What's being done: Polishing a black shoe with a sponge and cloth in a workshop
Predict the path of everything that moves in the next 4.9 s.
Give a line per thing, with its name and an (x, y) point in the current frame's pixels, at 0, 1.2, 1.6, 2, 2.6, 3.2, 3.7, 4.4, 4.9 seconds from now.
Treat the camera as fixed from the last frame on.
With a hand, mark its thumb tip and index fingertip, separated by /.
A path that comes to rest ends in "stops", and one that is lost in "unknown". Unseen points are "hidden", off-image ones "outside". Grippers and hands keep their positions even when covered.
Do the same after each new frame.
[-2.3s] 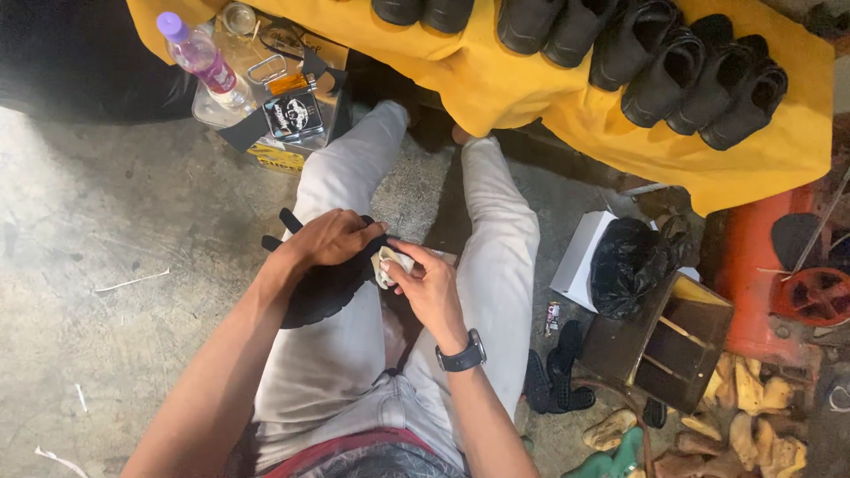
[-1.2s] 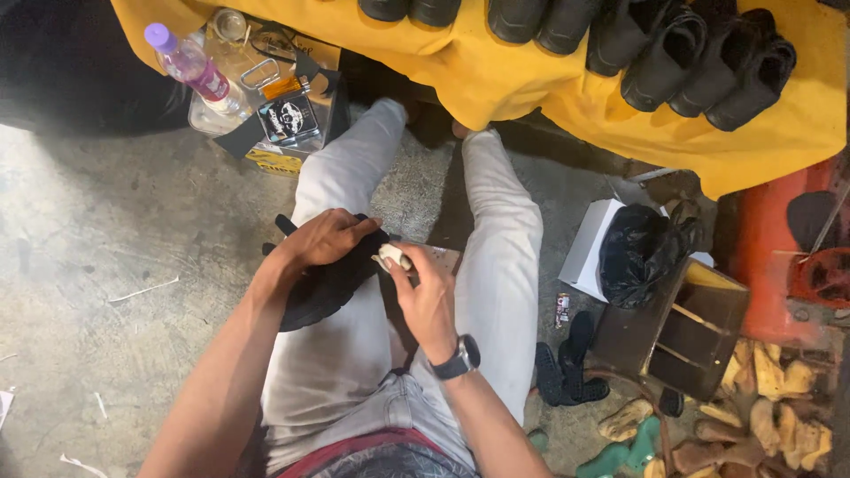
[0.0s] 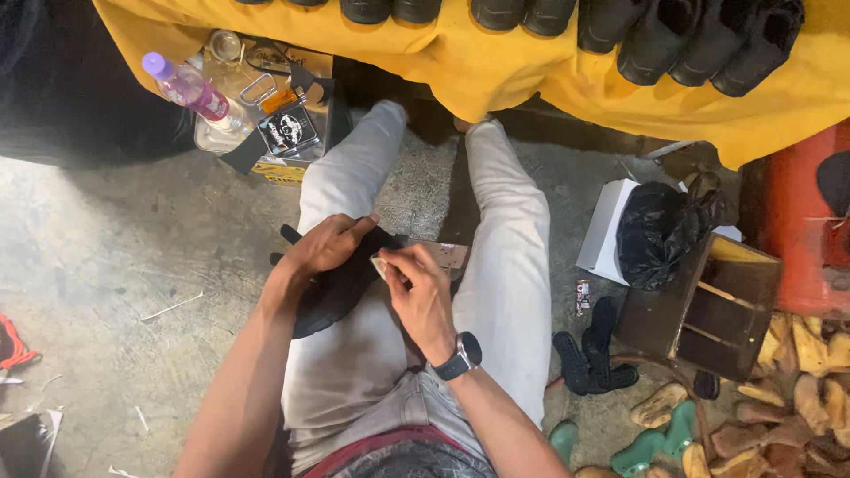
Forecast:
black shoe with straps: (337, 283) (348, 283) (342, 286) (351, 286) (351, 292) (345, 288) (347, 292) stops
stained off-white polishing cloth: (381, 267) (357, 297) (363, 277) (396, 231) (371, 230) (370, 245) (372, 249) (395, 232) (391, 234)
left hand: (374, 217)/(349, 256) (377, 221)/(372, 242) (369, 223)/(360, 249) (351, 230)/(338, 274) (335, 239)/(330, 278) (324, 238)/(327, 280) (325, 250)/(324, 291) (341, 255)/(334, 298) (332, 248)/(328, 289)
right hand: (384, 264)/(378, 252) (361, 302)/(355, 286) (367, 285)/(362, 273) (392, 234)/(400, 217) (373, 234)/(371, 222) (378, 258)/(367, 246) (380, 259)/(368, 247) (390, 240)/(394, 199) (396, 249)/(387, 237)

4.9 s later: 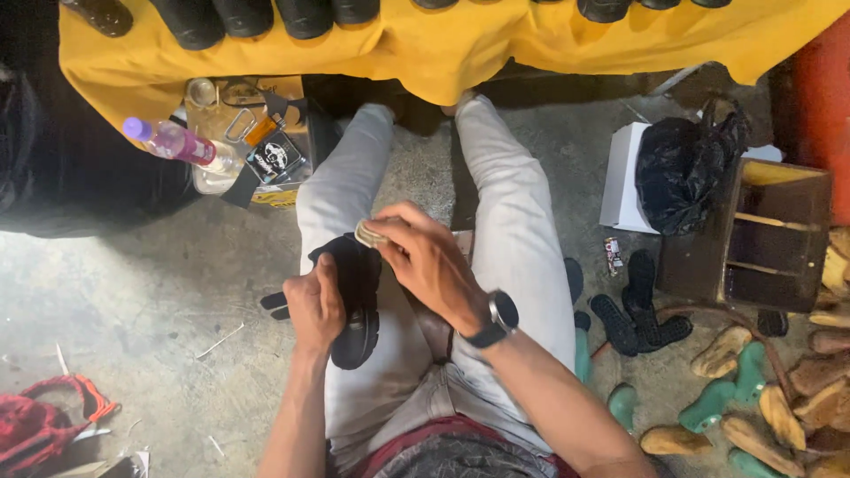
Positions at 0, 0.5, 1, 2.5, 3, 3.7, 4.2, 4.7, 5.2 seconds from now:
black shoe with straps: (353, 299) (343, 290) (339, 287) (340, 283) (341, 282) (348, 278) (343, 288) stops
stained off-white polishing cloth: (369, 234) (353, 272) (344, 274) (364, 233) (345, 287) (322, 324) (353, 257) (365, 230) (370, 222)
left hand: (323, 259)/(331, 298) (328, 221)/(325, 267) (329, 217)/(328, 259) (337, 219)/(338, 253) stops
right hand: (377, 248)/(366, 238) (364, 279)/(348, 274) (354, 273)/(348, 272) (372, 249)/(358, 238) (351, 296)/(335, 286) (334, 322)/(319, 322) (360, 255)/(351, 249) (372, 230)/(363, 223) (376, 225)/(369, 218)

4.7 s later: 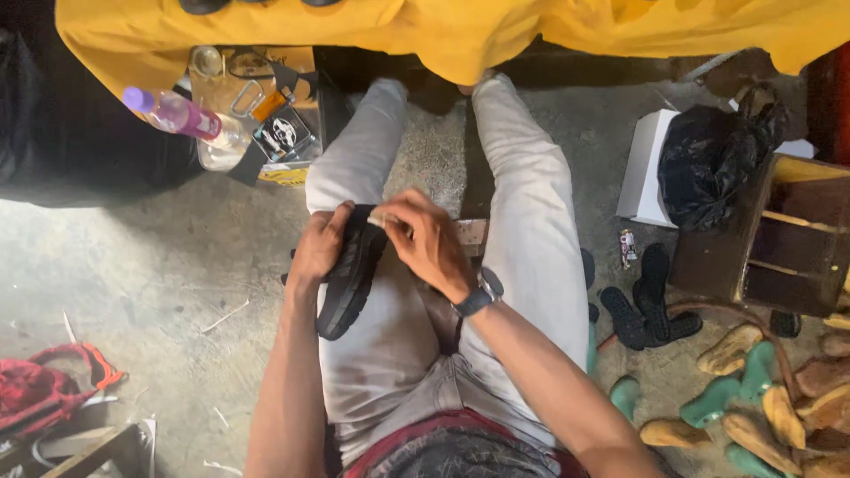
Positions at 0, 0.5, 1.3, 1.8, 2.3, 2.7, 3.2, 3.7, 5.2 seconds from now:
black shoe with straps: (349, 272) (350, 272) (346, 272) (372, 291) (380, 308) (382, 308) (378, 309) (379, 294) (380, 325)
stained off-white polishing cloth: (379, 218) (384, 210) (368, 247) (424, 241) (428, 256) (435, 248) (415, 275) (391, 313) (421, 271)
left hand: (351, 204)/(350, 239) (349, 201)/(348, 237) (340, 201)/(346, 228) (374, 227)/(369, 264) (389, 251)/(360, 298) (398, 249)/(368, 296) (390, 242)/(369, 287) (393, 229)/(374, 261) (387, 264)/(364, 313)
right hand: (385, 218)/(376, 211) (390, 213)/(383, 205) (377, 257)/(370, 251) (421, 244)/(413, 232) (435, 266)/(423, 253) (437, 263)/(426, 253) (422, 281)/(414, 268) (399, 324)/(390, 313) (424, 283)/(416, 270)

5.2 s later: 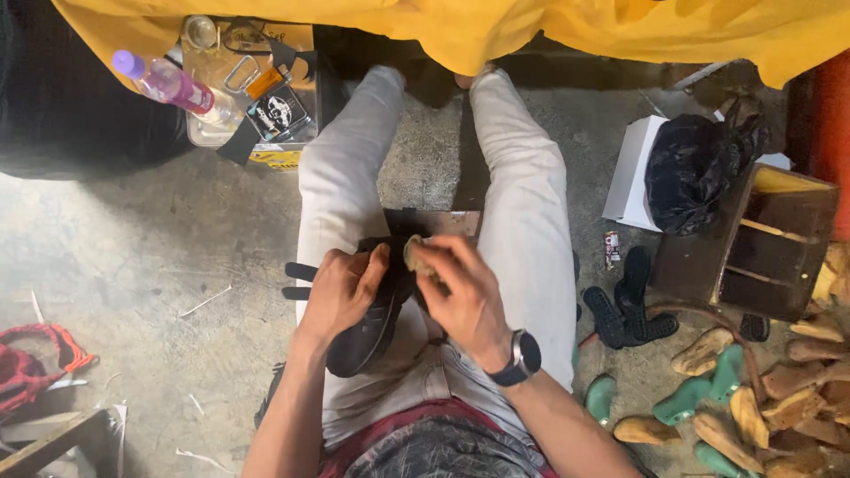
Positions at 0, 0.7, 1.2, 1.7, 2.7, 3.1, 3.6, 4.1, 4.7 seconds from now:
black shoe with straps: (373, 308) (374, 311) (357, 249) (392, 257) (405, 254) (403, 242) (390, 234) (398, 234) (396, 239)
stained off-white polishing cloth: (418, 255) (416, 271) (434, 262) (452, 249) (456, 248) (439, 258) (432, 267) (440, 258) (433, 276)
left hand: (383, 247)/(358, 296) (380, 245)/(357, 296) (309, 266)/(339, 275) (385, 319)/(406, 293) (407, 333)/(419, 285) (402, 292)/(406, 273) (371, 263)/(365, 225) (385, 261)/(407, 257) (382, 266)/(399, 254)
right hand: (421, 267)/(414, 254) (418, 279)/(414, 242) (444, 269)/(439, 246) (465, 251)/(458, 245) (460, 253)/(457, 237) (454, 267)/(447, 250) (449, 276)/(439, 259) (451, 269)/(444, 252) (438, 283)/(432, 265)

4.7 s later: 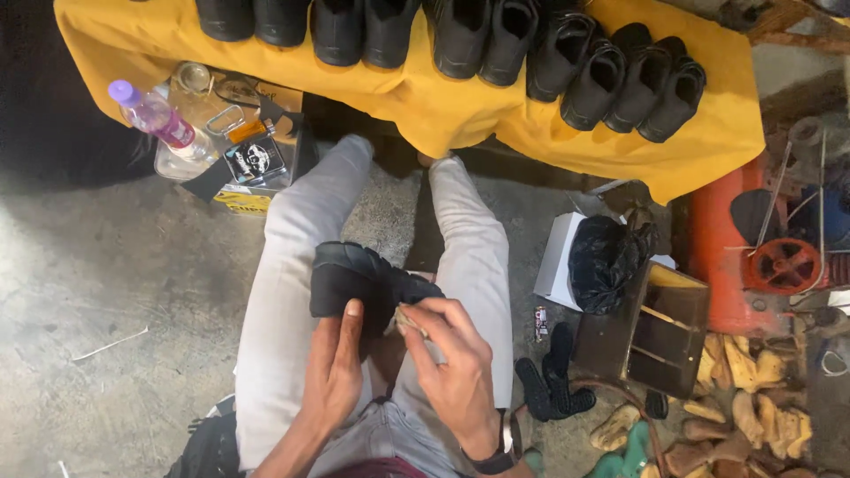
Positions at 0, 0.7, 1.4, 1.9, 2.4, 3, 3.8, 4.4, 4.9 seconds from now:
stained off-white polishing cloth: (405, 317) (402, 322) (411, 323) (420, 318) (414, 331) (411, 330) (422, 354) stops
left hand: (354, 307)/(367, 299) (363, 306)/(374, 331) (377, 314)/(372, 344) (408, 330)/(384, 334) (376, 321)/(374, 339) (374, 323)/(373, 332) (345, 275)/(327, 318) (364, 294)/(367, 285) (374, 288)/(362, 312)
right hand: (409, 324)/(405, 308) (407, 326)/(401, 310) (413, 324)/(409, 311) (420, 322)/(415, 310) (415, 332)/(411, 318) (411, 332)/(407, 319) (435, 358)/(435, 341) (394, 359)/(403, 321) (409, 341)/(405, 335)

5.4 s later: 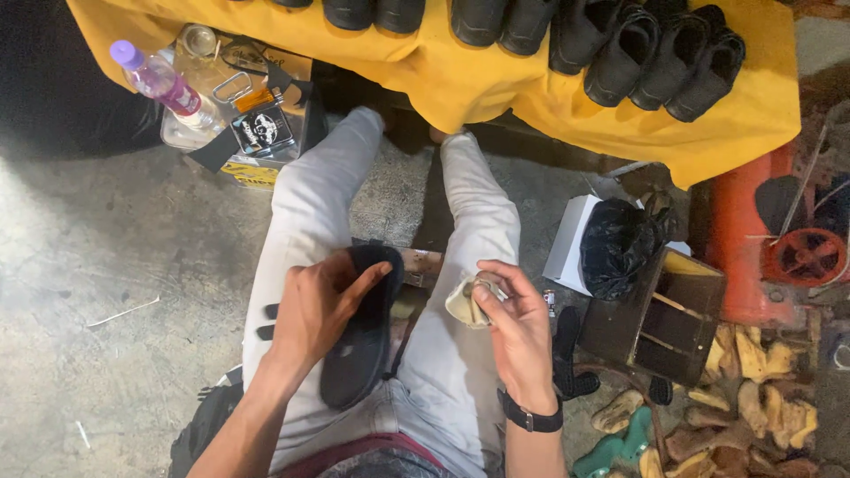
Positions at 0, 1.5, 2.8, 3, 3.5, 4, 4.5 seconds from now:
black shoe with straps: (360, 328) (370, 383) (362, 382) (364, 387) (359, 394) (356, 374) (367, 372)
stained off-white polishing cloth: (473, 300) (435, 307) (425, 308) (425, 317) (435, 307) (439, 311) (448, 316)
left hand: (383, 270)/(339, 292) (412, 322)/(390, 345) (404, 314)/(397, 340) (408, 316)/(399, 338) (417, 343)/(434, 345) (392, 305)/(410, 314) (422, 312)/(420, 324)
right hand: (476, 290)/(480, 269) (463, 289)/(434, 278) (451, 305)/(457, 300) (447, 314)/(459, 323) (462, 301)/(497, 322) (487, 301)/(473, 322) (494, 296)/(483, 326)

